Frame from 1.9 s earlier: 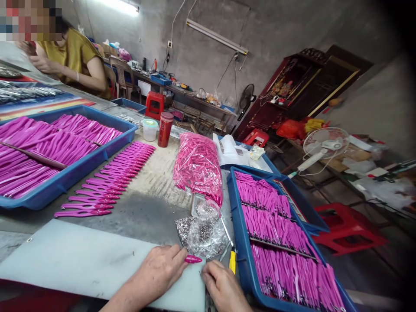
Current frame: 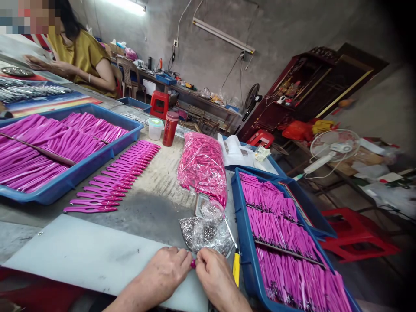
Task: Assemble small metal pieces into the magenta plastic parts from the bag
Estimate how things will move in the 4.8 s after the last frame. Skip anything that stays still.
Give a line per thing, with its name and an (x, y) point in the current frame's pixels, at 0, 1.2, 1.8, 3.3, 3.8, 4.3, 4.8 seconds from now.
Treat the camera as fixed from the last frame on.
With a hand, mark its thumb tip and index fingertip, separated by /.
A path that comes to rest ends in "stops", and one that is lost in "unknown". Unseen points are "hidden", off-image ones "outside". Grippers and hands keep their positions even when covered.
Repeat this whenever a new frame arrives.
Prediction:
right hand: (203, 259)/(197, 270) (203, 260)/(197, 272) (207, 248)/(207, 259) (206, 253)/(207, 268) (202, 261)/(199, 274) stops

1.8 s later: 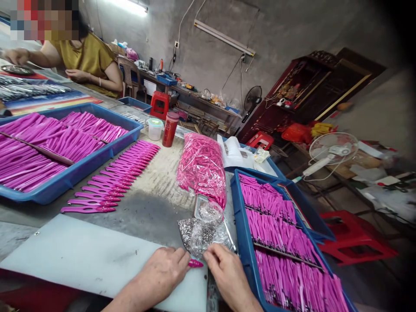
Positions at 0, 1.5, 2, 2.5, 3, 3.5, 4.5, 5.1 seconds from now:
right hand: (206, 250)/(206, 261) (205, 255)/(206, 270) (201, 263)/(198, 276) (199, 260)/(196, 272) (200, 262)/(196, 275) (198, 263)/(195, 277) (199, 262)/(195, 275) (200, 261)/(197, 262)

